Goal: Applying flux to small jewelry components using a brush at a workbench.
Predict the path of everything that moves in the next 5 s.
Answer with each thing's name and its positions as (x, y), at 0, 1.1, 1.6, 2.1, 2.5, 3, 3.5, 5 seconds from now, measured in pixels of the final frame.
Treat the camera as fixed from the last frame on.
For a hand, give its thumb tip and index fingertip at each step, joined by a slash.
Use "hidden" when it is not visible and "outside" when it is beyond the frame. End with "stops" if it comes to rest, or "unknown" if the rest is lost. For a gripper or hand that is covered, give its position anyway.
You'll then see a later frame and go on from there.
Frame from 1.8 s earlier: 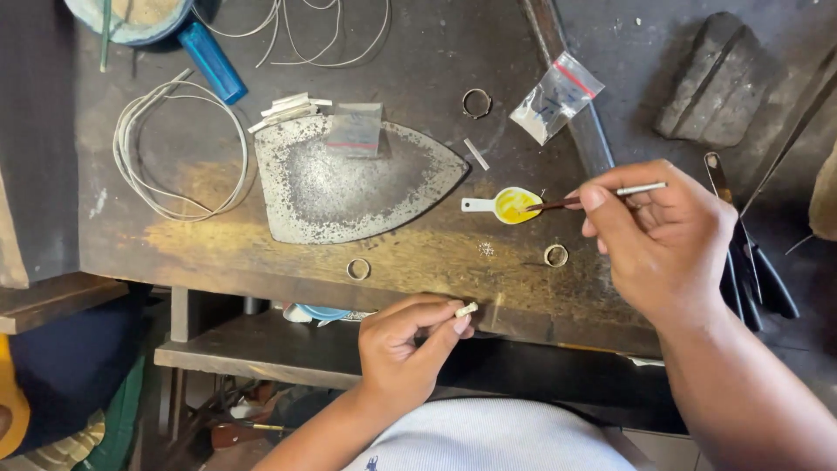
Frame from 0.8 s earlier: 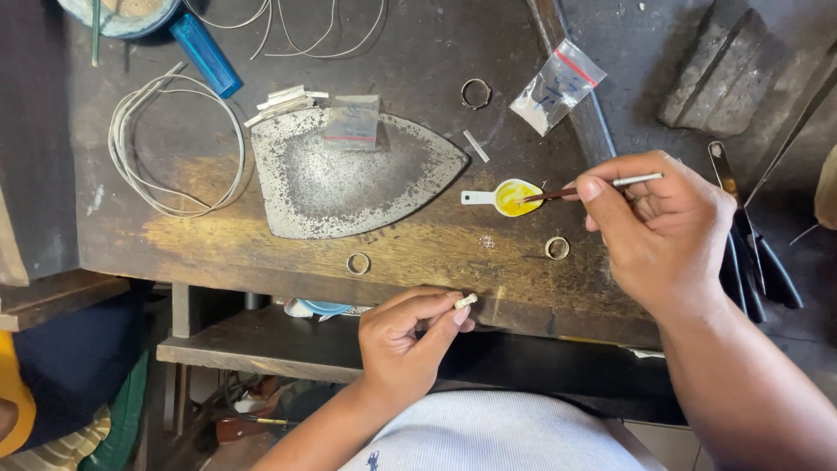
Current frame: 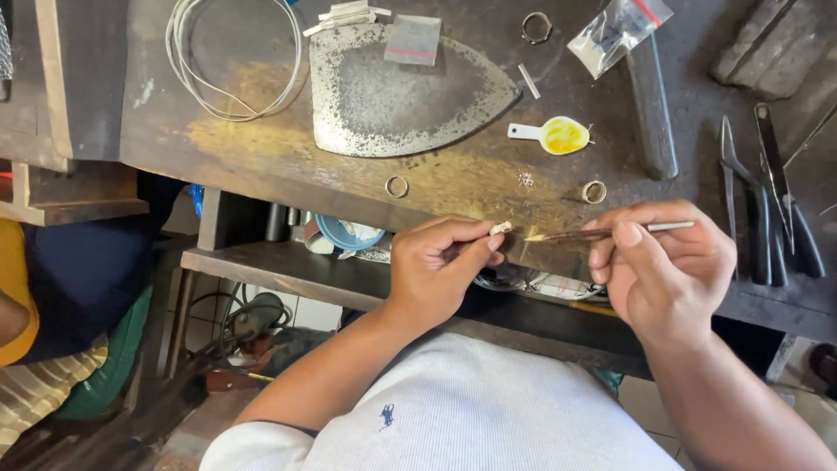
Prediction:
thin brown brush with a silver end: (609, 232) (590, 228) (591, 228) (639, 209) (630, 192) (612, 185) (609, 186) (597, 199)
small pale metal ring: (501, 229) (502, 227) (502, 228) (504, 237) (522, 208) (512, 200) (512, 198) (513, 205)
left hand: (495, 240)/(497, 232) (500, 240)/(499, 232) (501, 238)/(501, 232) (499, 241)/(501, 230) (515, 201)/(525, 197) (502, 191)/(516, 187) (502, 194)/(512, 186) (506, 193)/(520, 193)
right hand: (622, 227)/(619, 230) (594, 227)/(589, 219) (594, 227)/(591, 220) (659, 212)/(645, 206) (643, 186)/(640, 187) (624, 179)/(621, 187) (618, 179)/(614, 184) (611, 199)/(599, 194)

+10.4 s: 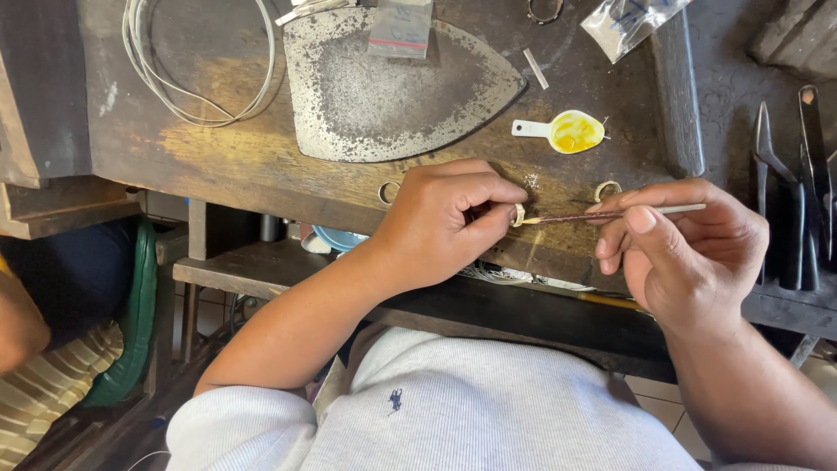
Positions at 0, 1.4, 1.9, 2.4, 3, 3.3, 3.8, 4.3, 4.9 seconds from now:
thin brown brush with a silver end: (613, 213) (613, 214) (612, 213) (613, 214) (612, 214) (613, 216) (615, 213) (616, 211) (659, 201)
right hand: (632, 213)/(622, 209) (631, 211)/(621, 211) (630, 212)/(621, 211) (631, 212)/(623, 211) (629, 213)/(621, 210) (630, 212)/(623, 211) (634, 209)/(623, 208) (634, 206)/(624, 205) (690, 192)/(677, 204)

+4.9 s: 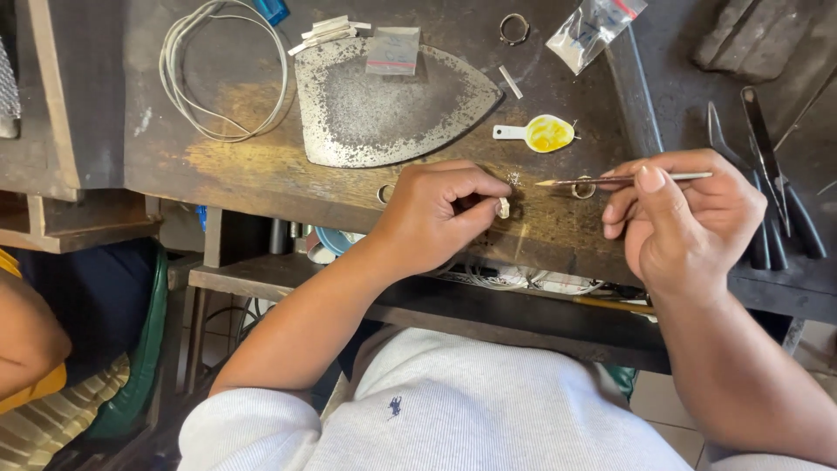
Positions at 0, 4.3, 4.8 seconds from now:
thin brown brush with a silver end: (623, 179) outside (666, 434)
left hand: (497, 198)/(509, 194) (498, 212)/(514, 211) (497, 206)/(510, 205)
right hand: (646, 166)/(639, 182) (789, 196)/(763, 188) unknown

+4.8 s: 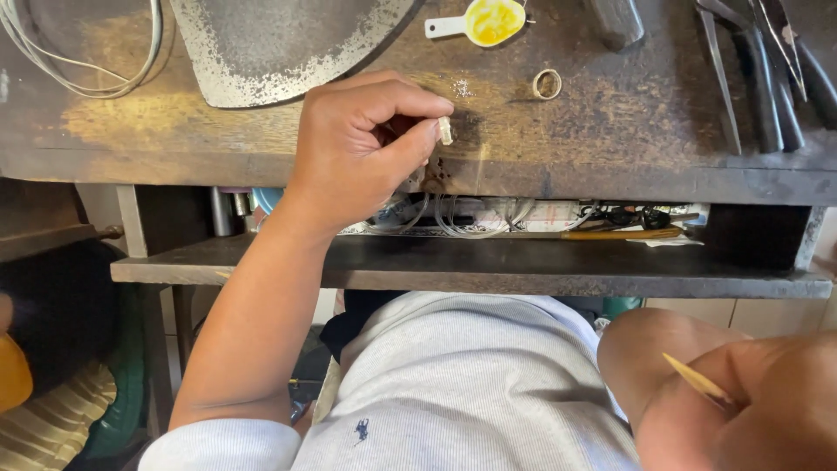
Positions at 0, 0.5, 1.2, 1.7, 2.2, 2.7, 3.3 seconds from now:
thin brown brush with a silver end: (677, 365) (768, 132) (646, 18) outside (605, 3) (620, 4) (573, 74)
small pale metal ring: (445, 131) (450, 135) (463, 109) (466, 111) (465, 110) (462, 103) (451, 92)
left hand: (436, 119)/(450, 112) (445, 125)/(459, 120) (455, 102)/(473, 93) (462, 104)/(474, 101) (462, 104)/(472, 104) (456, 98)/(466, 98) (441, 85)/(455, 88)

